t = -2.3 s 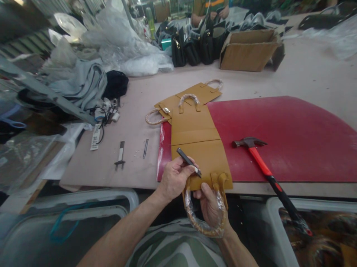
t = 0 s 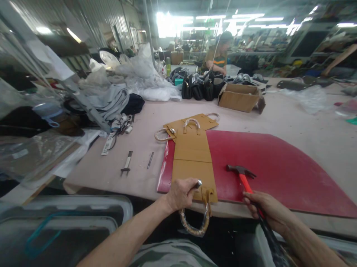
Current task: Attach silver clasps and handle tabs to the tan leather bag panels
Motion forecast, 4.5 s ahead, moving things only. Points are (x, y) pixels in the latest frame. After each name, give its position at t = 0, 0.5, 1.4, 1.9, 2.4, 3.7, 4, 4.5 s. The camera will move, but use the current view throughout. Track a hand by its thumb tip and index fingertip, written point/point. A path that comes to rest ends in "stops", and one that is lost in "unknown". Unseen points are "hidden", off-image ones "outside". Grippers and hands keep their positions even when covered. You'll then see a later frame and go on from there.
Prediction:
claw hammer with red and black handle: (252, 199) (245, 203) (256, 192) (248, 189) stops
flat dark steel punch: (198, 185) (198, 186) (197, 185) (189, 172) (144, 155) (141, 161) stops
thin round steel punch: (150, 160) (150, 160) (150, 160) (150, 160) (150, 160) (189, 175) (191, 176) (193, 177)
left hand: (195, 189)/(197, 189) (194, 190)/(198, 189) (195, 189)/(197, 189) (192, 177)/(192, 177) (142, 159)/(141, 162) (192, 174)/(192, 176) (192, 177)/(194, 179) (193, 180)/(196, 182)
right hand: (243, 192)/(247, 197) (246, 209)/(250, 215) (249, 186)/(253, 199) (200, 193)/(197, 181) (198, 197)/(198, 178) stops

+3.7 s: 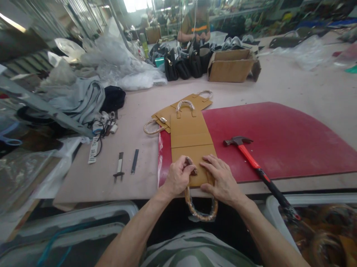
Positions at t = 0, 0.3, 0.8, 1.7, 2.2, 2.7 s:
claw hammer with red and black handle: (255, 166) (255, 166) (255, 166) (263, 177) (284, 187) (256, 187)
thin round steel punch: (190, 165) (192, 166) (195, 167) (198, 170) (199, 168) (199, 171)
left hand: (193, 164)/(193, 166) (194, 167)/(196, 169) (195, 170)/(199, 171) (197, 173)/(199, 175) stops
right hand: (203, 184)/(201, 164) (204, 183)/(201, 165) (204, 184)/(201, 165) (251, 161)/(255, 173) (257, 183)/(263, 193) (244, 187)/(255, 196)

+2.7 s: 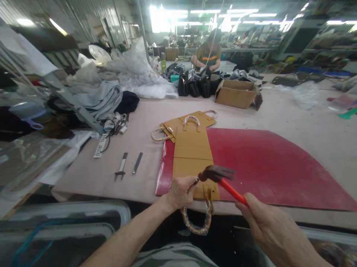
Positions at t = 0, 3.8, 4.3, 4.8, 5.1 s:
tan leather bag panel with handles: (193, 157) (152, 185) outside stops
claw hammer with red and black handle: (245, 203) hidden hidden (249, 182) (249, 182)
thin round steel punch: (196, 182) (141, 156) stops
left hand: (194, 184)/(196, 187) outside unknown

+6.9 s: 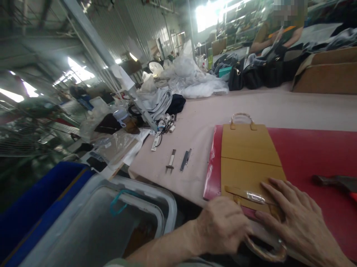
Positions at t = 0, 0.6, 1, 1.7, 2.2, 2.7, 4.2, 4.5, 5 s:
tan leather bag panel with silver clasp: (251, 163) (250, 163) (250, 163) (250, 163) (250, 163) (250, 163) (263, 181) (262, 182) (259, 175)
two-pronged steel punch: (171, 161) (173, 160) (183, 158) (212, 170) (217, 171) (220, 186) (220, 188) (221, 190) (227, 180)
left hand: (246, 225)/(245, 223) (174, 166)/(171, 165) (190, 163)/(184, 161) (220, 180)/(221, 175) (227, 178)/(226, 177) (230, 195)/(229, 194) (235, 201)/(232, 198) (234, 203)/(232, 200) (237, 194)/(238, 190)
right hand: (259, 208)/(263, 184) (256, 209)/(263, 186) (256, 207)/(263, 186) (256, 207)/(262, 186) (271, 214)/(264, 192) outside (243, 233)/(239, 226) (244, 233)/(242, 231) (245, 218)/(240, 213)

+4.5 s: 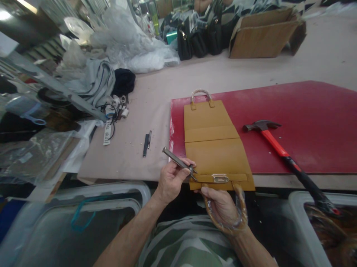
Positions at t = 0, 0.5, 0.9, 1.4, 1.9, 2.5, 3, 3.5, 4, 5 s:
tan leather bag panel with silver clasp: (213, 141) (210, 136) (209, 134) (209, 133) (208, 130) stops
claw hammer with red and black handle: (283, 154) (283, 154) (283, 154) (283, 154) (283, 154) (286, 154) (281, 153) (258, 158) (349, 140) (293, 165)
two-pronged steel punch: (178, 160) (183, 150) (182, 147) (183, 146) (188, 147) (194, 153) (195, 150) (196, 153) (197, 151) (183, 150)
left hand: (190, 167)/(190, 165) (192, 159)/(193, 155) (190, 154)/(191, 151) (190, 153)/(192, 151) (191, 155)/(195, 152) (194, 159)/(199, 154) (195, 160)/(200, 155) (195, 159)/(200, 157) (195, 159)/(199, 158) (190, 156)/(193, 154)
right hand: (202, 187)/(201, 186) (200, 176)/(197, 174) (199, 173)/(195, 174) (198, 169)/(194, 173) (201, 173)/(195, 170) (283, 172)/(280, 166) (271, 155)/(279, 158) (260, 169)/(267, 176) (271, 164)/(276, 172) (234, 172)/(238, 171)

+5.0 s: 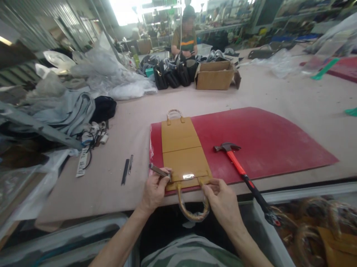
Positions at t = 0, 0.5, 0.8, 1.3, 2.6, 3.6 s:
two-pronged steel punch: (160, 171) (182, 165) (179, 166) (181, 163) (184, 166) (192, 166)
left hand: (167, 176)/(169, 174) (187, 170)/(189, 169) (187, 173)/(187, 172) (194, 170)/(192, 169) (193, 173)/(193, 172) (195, 174)/(199, 171)
right hand: (204, 186)/(208, 184) (187, 204)/(190, 201) (204, 190)/(201, 192) (200, 188)/(198, 189) (195, 190)/(196, 195) (198, 186)/(198, 191)

